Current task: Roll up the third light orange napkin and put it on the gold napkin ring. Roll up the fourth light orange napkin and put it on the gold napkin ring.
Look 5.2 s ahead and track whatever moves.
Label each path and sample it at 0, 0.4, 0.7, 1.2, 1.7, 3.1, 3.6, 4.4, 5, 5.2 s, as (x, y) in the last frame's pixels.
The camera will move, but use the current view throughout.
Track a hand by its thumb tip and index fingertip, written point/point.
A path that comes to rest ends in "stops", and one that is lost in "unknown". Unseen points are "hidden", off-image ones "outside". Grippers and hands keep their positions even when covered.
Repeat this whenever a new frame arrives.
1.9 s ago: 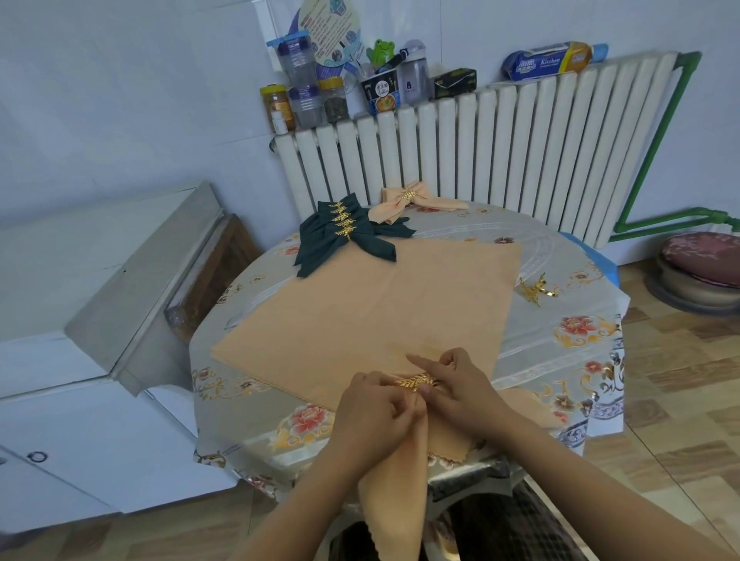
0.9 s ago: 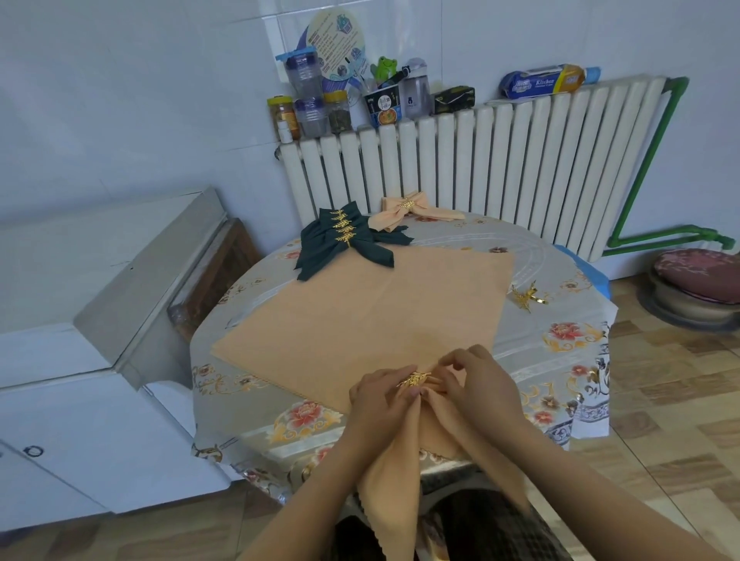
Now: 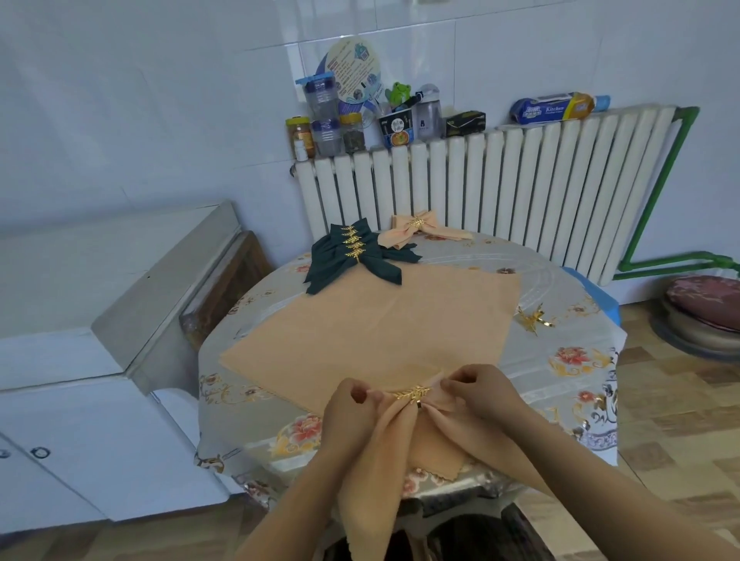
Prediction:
light orange napkin bow with gold leaf ring: (414, 416) (412, 297) (415, 232) (421, 224) (421, 231) stops
light orange napkin: (390, 335) (390, 335) (390, 335) (390, 335) (390, 335) (393, 341) (391, 338) (386, 342) (379, 322) (376, 323)
left hand: (377, 390)/(372, 391) (386, 273)/(377, 269) (391, 216)/(384, 211) (410, 219)/(406, 213) (409, 229)/(404, 219) (401, 429)/(394, 406) (380, 382)/(362, 395) (367, 305)/(362, 295) (374, 274)/(368, 262) (373, 272)/(367, 261)
right hand: (443, 379)/(446, 389) (436, 272)/(436, 285) (436, 215)/(434, 223) (439, 213)/(436, 217) (428, 225)/(443, 217) (429, 441)/(424, 404) (431, 363)/(435, 384) (403, 324)/(410, 325) (394, 317)/(392, 313) (391, 333)/(390, 321)

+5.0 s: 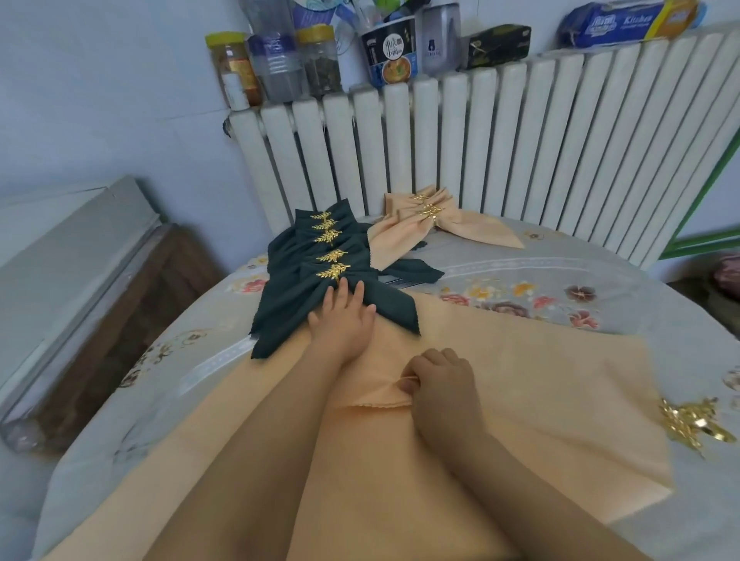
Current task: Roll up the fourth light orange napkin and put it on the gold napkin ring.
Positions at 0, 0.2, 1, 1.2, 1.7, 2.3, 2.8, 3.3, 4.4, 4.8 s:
light orange napkin: (387, 434) (381, 436) (381, 485) (376, 492) outside outside outside (351, 468) (362, 447) (360, 453)
left hand: (368, 302)/(357, 279) (366, 298)/(355, 277) (372, 308)/(359, 284) (369, 345)/(367, 356) outside unknown
right hand: (407, 390)/(406, 389) (404, 419)/(403, 405) (397, 471)/(398, 463) (389, 454)/(389, 455) (417, 514)/(459, 546) unknown

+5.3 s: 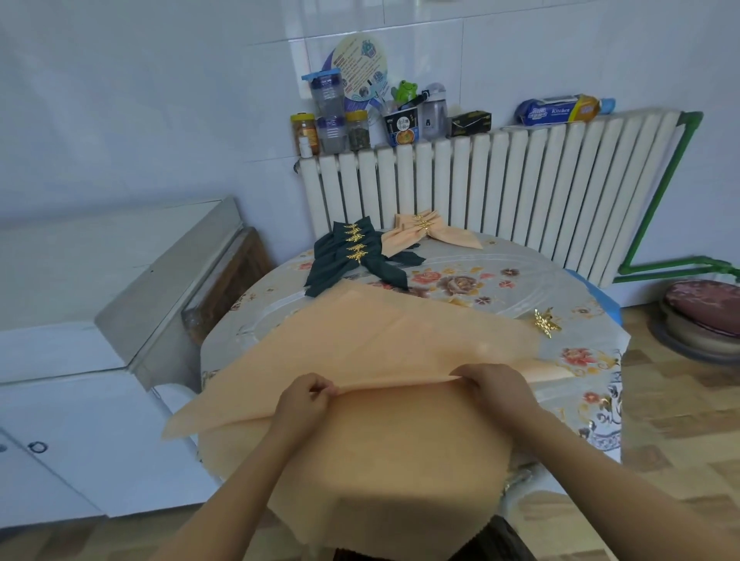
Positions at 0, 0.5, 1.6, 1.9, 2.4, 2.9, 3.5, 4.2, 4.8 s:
light orange napkin: (376, 349) (415, 371) (412, 385) (405, 372) (403, 355) (406, 354) (408, 349) (410, 358) (413, 380)
left hand: (331, 388)/(332, 391) (413, 420)/(407, 425) (391, 321)/(380, 310) (394, 308)/(390, 306) (397, 305)/(381, 308) (395, 300)/(392, 305) (401, 306)/(404, 309) (396, 320)/(403, 321) (406, 333)/(403, 330)
right hand: (468, 372)/(448, 366) (559, 405)/(533, 394) (435, 318)/(437, 307) (421, 306)/(424, 304) (417, 303)/(421, 304) (418, 301)/(420, 302) (415, 301)/(412, 307) (417, 313)/(417, 323) (415, 322)/(414, 305)

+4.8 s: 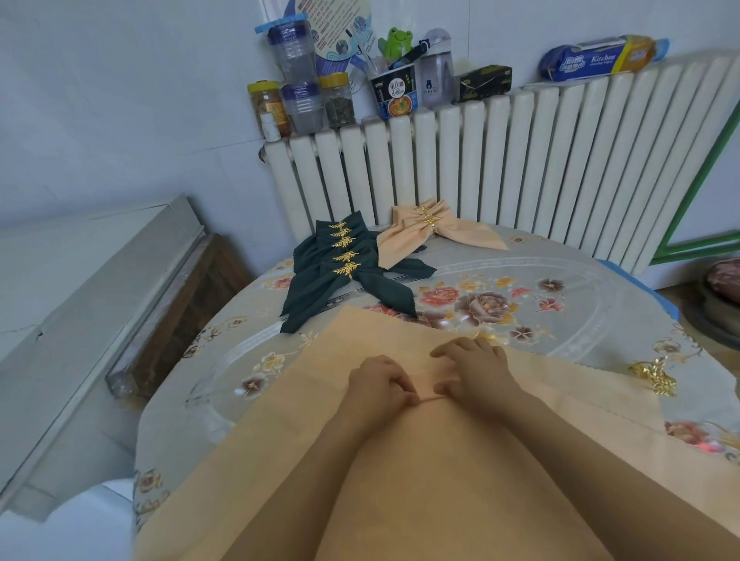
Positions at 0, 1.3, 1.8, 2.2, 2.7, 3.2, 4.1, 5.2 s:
light orange napkin: (434, 468) (439, 487) (448, 509) (456, 505) (473, 540) (474, 550) outside outside
left hand: (419, 395)/(414, 390) (424, 426)/(409, 399) (426, 476)/(416, 465) (422, 473)/(410, 440) (429, 537)/(424, 516) (453, 544)/(441, 470) outside/(380, 513) outside
right hand: (431, 377)/(427, 350) (445, 406)/(447, 385) (464, 460)/(473, 447) (474, 455)/(471, 414) (499, 510)/(501, 487) (515, 538)/(477, 475) outside/(412, 546) outside/(388, 538)

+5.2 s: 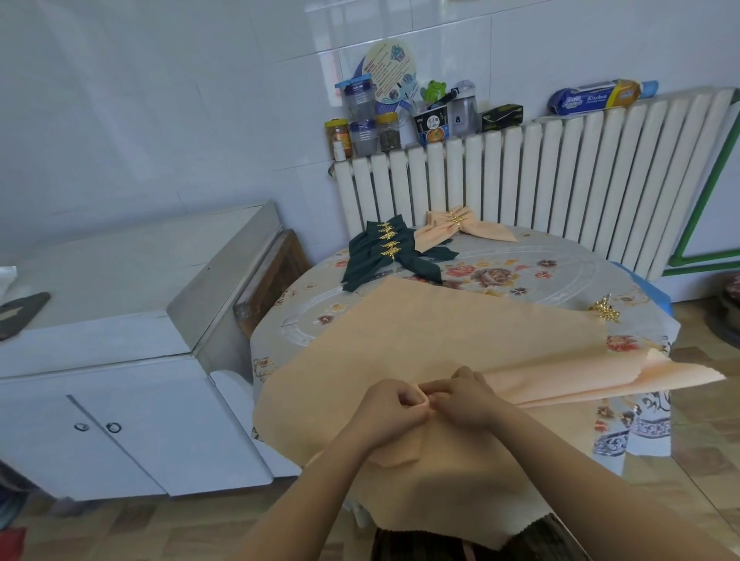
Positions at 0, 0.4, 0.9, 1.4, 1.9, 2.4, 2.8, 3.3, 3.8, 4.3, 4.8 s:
light orange napkin: (462, 396) (469, 404) (459, 408) (457, 410) (469, 404) (491, 404) (494, 404) (476, 414) (460, 419) (465, 409) (461, 398)
left hand: (433, 411)/(427, 416) (421, 404)/(431, 419) (416, 415)/(431, 395) (422, 406)/(431, 399) (445, 407)/(450, 373) (449, 412)/(461, 383) (453, 412)/(466, 375) (458, 360)/(457, 406) (441, 408)/(429, 404) (473, 424)/(467, 381) (448, 390)/(461, 364)
right hand: (430, 393)/(417, 384) (434, 410)/(446, 419) (458, 430)/(455, 428) (453, 434)/(459, 428) (469, 408)/(477, 401) (504, 375)/(509, 366) (508, 385)/(523, 372) (484, 374)/(476, 384) (477, 394)/(464, 381) (478, 421)/(463, 415) (482, 395)/(481, 394)

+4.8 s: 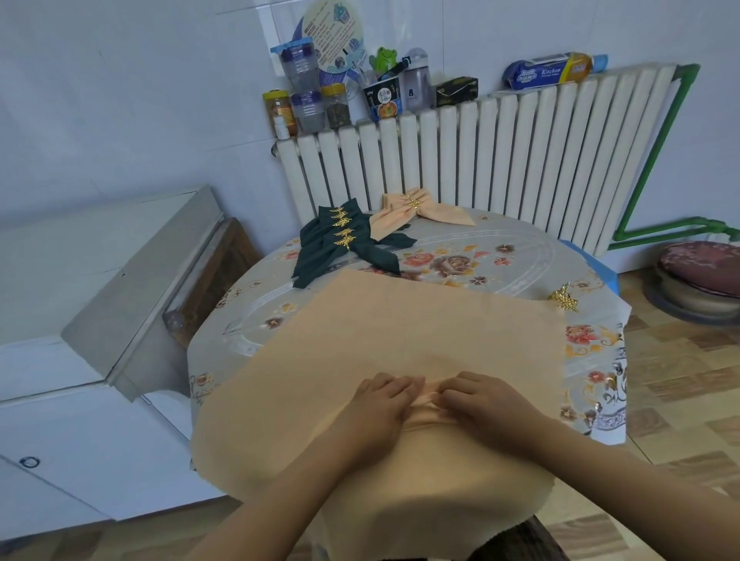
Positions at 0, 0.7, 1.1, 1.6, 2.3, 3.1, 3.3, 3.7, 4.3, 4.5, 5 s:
light orange napkin: (422, 408) (429, 402) (431, 401) (433, 400) (435, 389) (448, 346) stops
gold leaf napkin ring: (562, 300) (562, 300) (562, 300) (562, 300) (562, 300) (559, 299) (551, 298) (545, 283) (517, 270) (507, 259) (518, 310)
gold leaf napkin ring: (567, 295) (567, 295) (567, 295) (567, 295) (567, 295) (567, 296) (558, 296) (547, 287) (513, 279) (497, 268) (518, 272)
left hand: (408, 401)/(422, 369) (431, 410)/(433, 382) (423, 402)/(437, 377) (424, 405)/(433, 384) (430, 387)/(438, 381) (438, 355)/(443, 343) (438, 354)/(443, 342) (442, 354)/(446, 340) (440, 354)/(443, 339) (440, 354)/(443, 339) (434, 357)/(440, 342)
right hand: (444, 404)/(443, 402) (433, 400)/(437, 399) (436, 404)/(434, 392) (444, 396)/(441, 396) (451, 392)/(446, 391) (552, 301)/(565, 283) (543, 300)/(553, 287) (540, 286)/(545, 278) (512, 262)/(522, 252) (506, 256)/(512, 248) (506, 320)/(507, 299)

